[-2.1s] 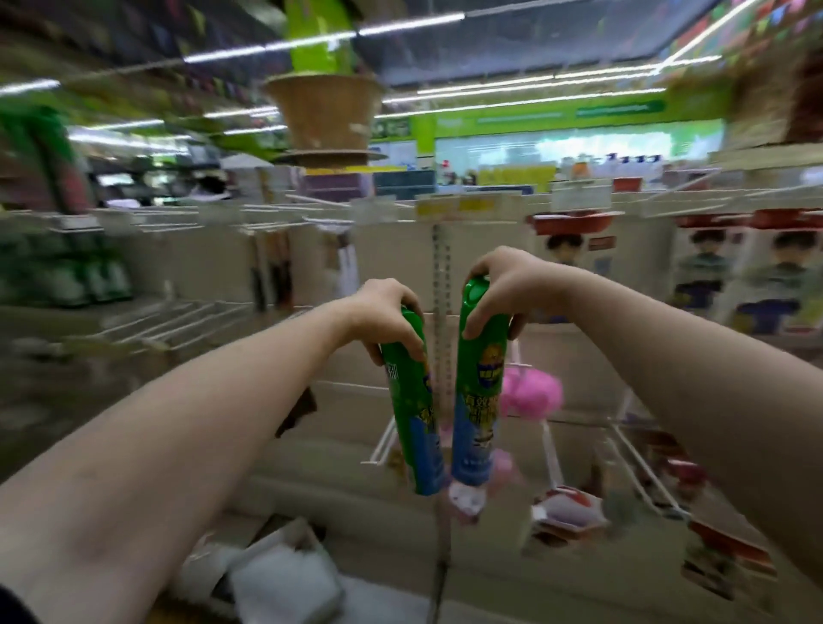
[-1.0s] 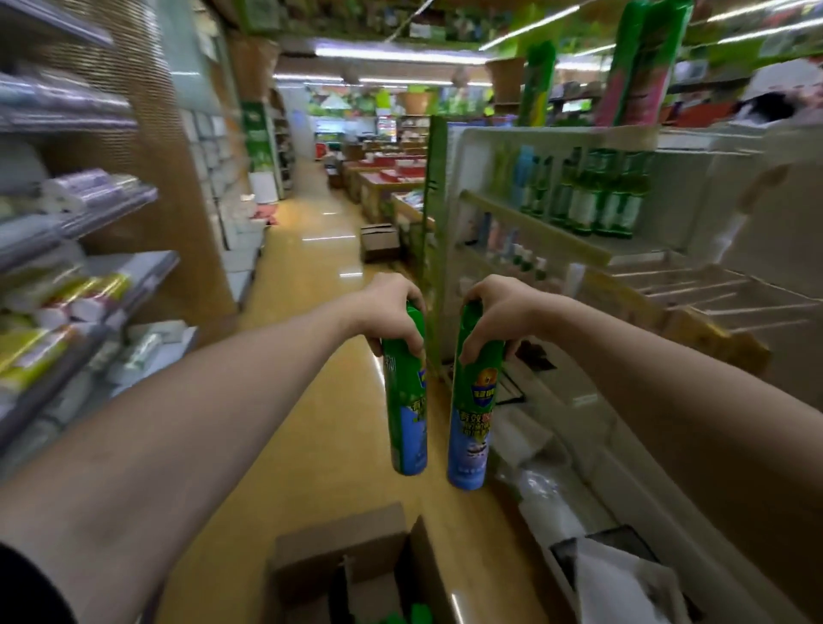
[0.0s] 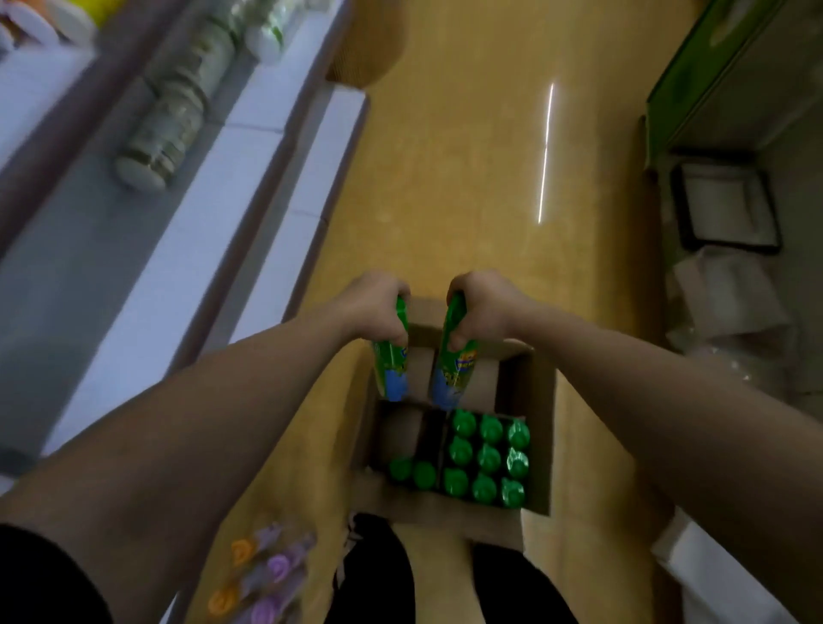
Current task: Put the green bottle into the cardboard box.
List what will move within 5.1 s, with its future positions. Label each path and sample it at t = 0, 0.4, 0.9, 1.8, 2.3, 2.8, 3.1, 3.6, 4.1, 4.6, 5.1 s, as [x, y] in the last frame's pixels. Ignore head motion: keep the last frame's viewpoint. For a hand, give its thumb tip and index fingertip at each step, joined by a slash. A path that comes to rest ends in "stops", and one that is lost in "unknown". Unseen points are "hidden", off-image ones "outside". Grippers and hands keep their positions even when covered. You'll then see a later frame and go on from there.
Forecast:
green and blue spray bottle: [392, 352] [391, 416] [383, 461] [376, 468] [376, 468] hidden hidden hidden hidden hidden hidden
green and blue spray bottle: [454, 354] [422, 411] [418, 440] [426, 449] [426, 449] hidden hidden hidden hidden hidden hidden
left hand: [407, 345]/[405, 312] [388, 427]/[396, 400] [377, 476]/[386, 453] [385, 433]/[390, 405] [431, 215]/[404, 141] unknown
right hand: [447, 350]/[455, 309] [423, 423]/[427, 397] [420, 452]/[425, 437] [423, 427]/[427, 404] [481, 213]/[501, 152] outside unknown

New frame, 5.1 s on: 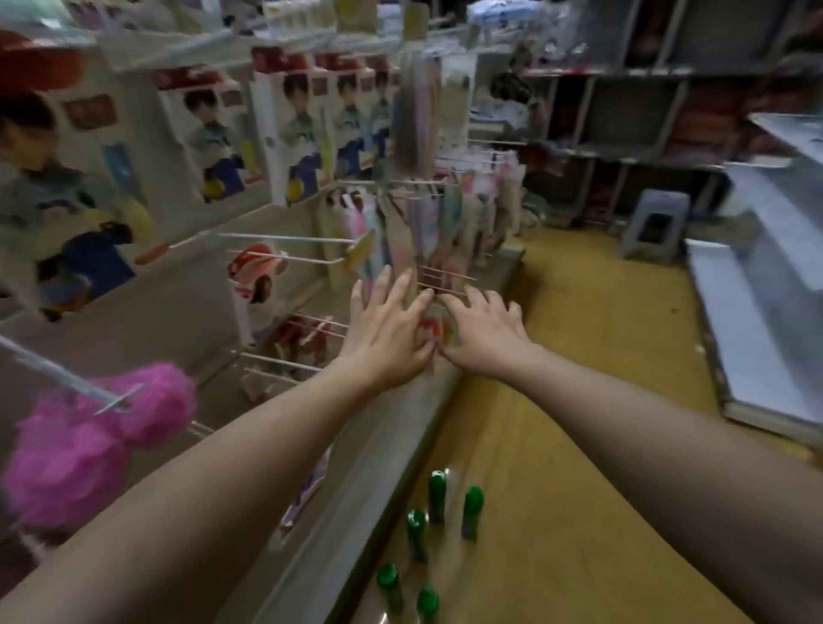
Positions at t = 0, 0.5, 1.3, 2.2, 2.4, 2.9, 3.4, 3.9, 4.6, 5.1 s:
green and blue spray bottle: [427, 606] [427, 606] [427, 606] [437, 598] [452, 559] [485, 358] [502, 215] [385, 292] hidden hidden
green and blue spray bottle: [472, 511] [472, 511] [472, 511] [474, 511] [484, 495] [527, 357] [577, 216] [468, 264] hidden hidden
left hand: [438, 333]/[430, 281] [492, 361]/[485, 327] [457, 553]/[440, 533] [442, 599]/[442, 590] [454, 547]/[454, 540] [498, 346]/[501, 327] [552, 145]/[538, 116] [436, 196]/[414, 167] unknown
right hand: [437, 336]/[444, 293] [499, 363]/[505, 331] [477, 502]/[478, 481] [482, 509]/[476, 494] [491, 490]/[486, 473] [531, 338]/[529, 314] [569, 155]/[575, 106] [443, 198]/[419, 138] unknown

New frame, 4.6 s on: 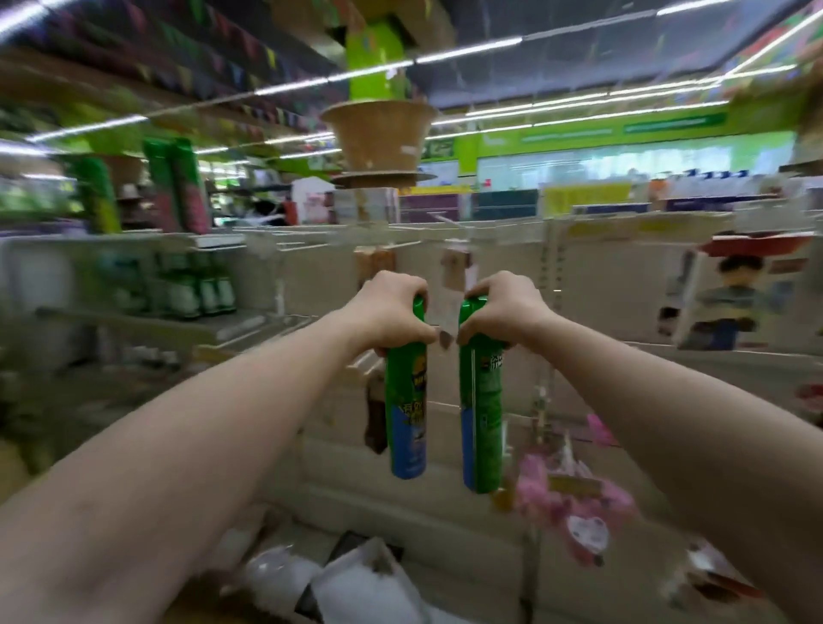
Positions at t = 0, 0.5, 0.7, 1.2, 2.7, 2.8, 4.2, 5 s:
green and blue spray bottle: [406, 392] [104, 459] [11, 494] outside outside outside outside hidden
green and blue spray bottle: [482, 398] [192, 434] [109, 460] outside outside outside outside hidden
left hand: [438, 333]/[425, 313] [157, 404]/[142, 388] [63, 445]/[41, 429] outside outside outside outside outside
right hand: [451, 341]/[464, 300] [178, 397]/[192, 364] [91, 433]/[106, 399] outside outside outside outside outside

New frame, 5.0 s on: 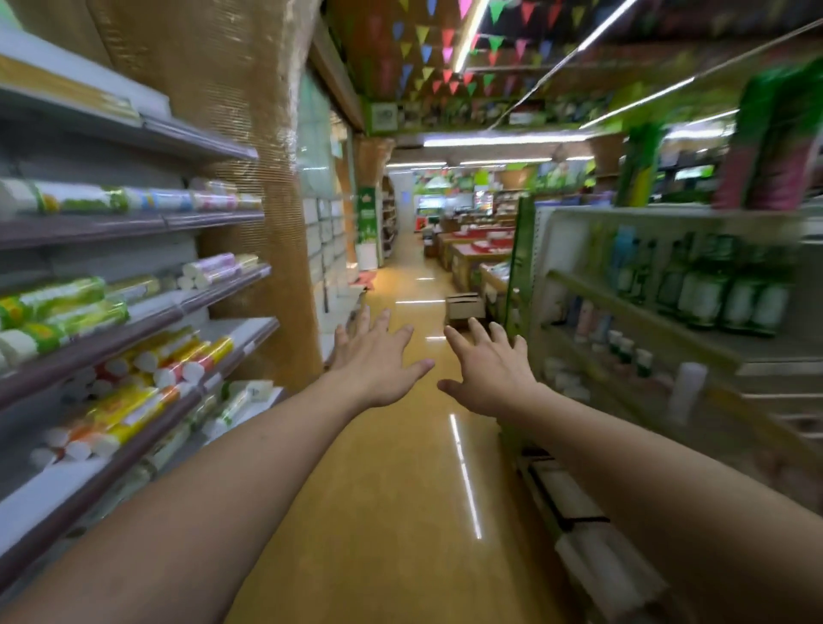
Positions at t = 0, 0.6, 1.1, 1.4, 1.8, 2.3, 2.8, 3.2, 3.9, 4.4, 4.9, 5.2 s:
left hand: [434, 356]/[412, 318] [732, 483]/[707, 419] unknown
right hand: [434, 376]/[448, 319] [731, 525]/[793, 455] unknown

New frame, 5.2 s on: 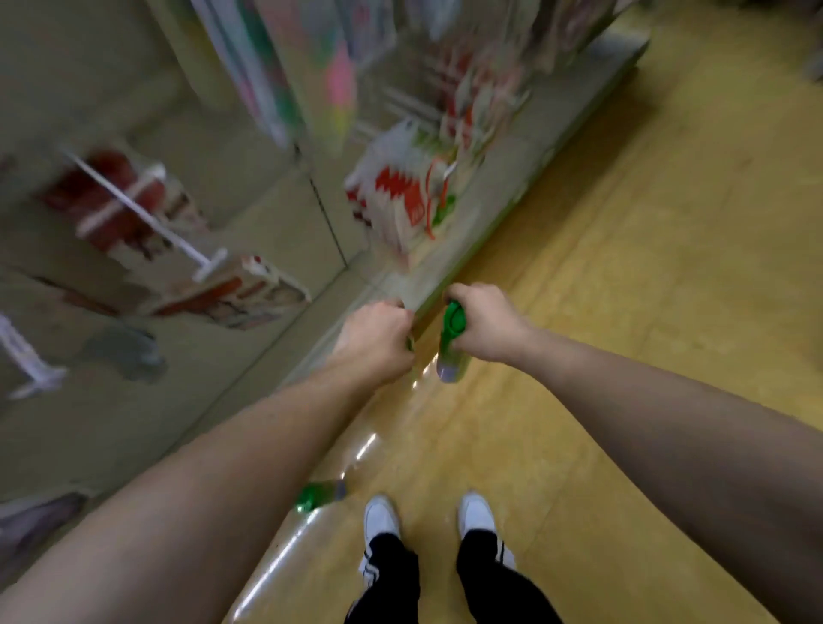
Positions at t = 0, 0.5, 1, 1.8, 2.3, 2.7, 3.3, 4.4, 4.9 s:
green and blue spray bottle: [409, 342] [530, 174] hidden hidden hidden hidden hidden hidden hidden
green and blue spray bottle: [451, 341] [653, 213] hidden hidden hidden hidden hidden hidden hidden
left hand: [413, 346]/[411, 328] [647, 67]/[665, 4] unknown
right hand: [453, 347]/[445, 307] [673, 156]/[724, 31] unknown

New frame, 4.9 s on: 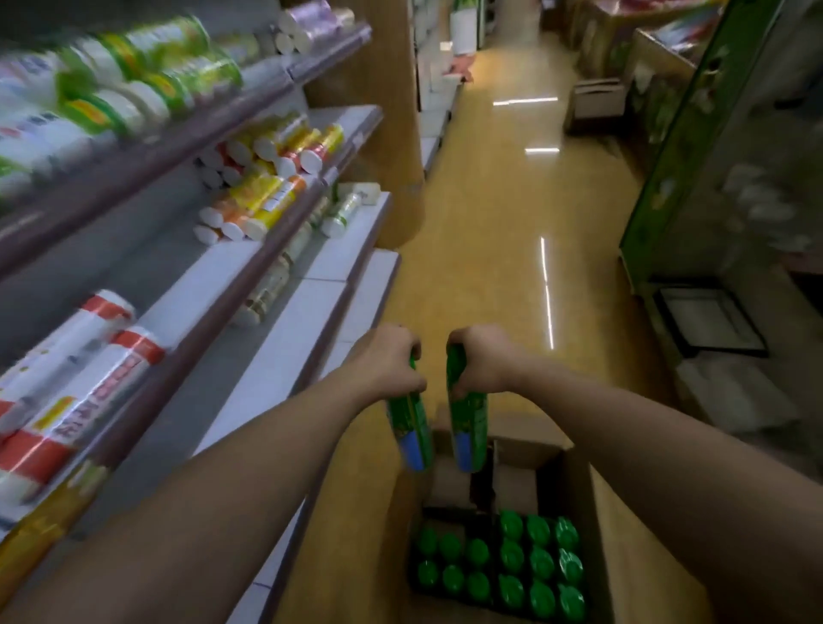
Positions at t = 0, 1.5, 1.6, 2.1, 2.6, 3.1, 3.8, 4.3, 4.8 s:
green and blue spray bottle: [410, 418] [457, 521] [459, 524] [458, 517] [458, 517] [458, 517] hidden hidden hidden
green and blue spray bottle: [467, 412] [473, 519] [473, 522] [479, 524] [479, 524] [479, 524] [479, 524] hidden hidden
left hand: [427, 381]/[417, 357] [458, 534]/[460, 512] [461, 535]/[464, 512] [457, 516]/[454, 478] [472, 336]/[454, 293] [567, 197]/[555, 134] outside unknown
right hand: [447, 400]/[450, 356] [474, 529]/[475, 521] [474, 531]/[475, 522] [474, 514]/[476, 483] [484, 339]/[499, 303] [568, 223]/[604, 159] outside unknown

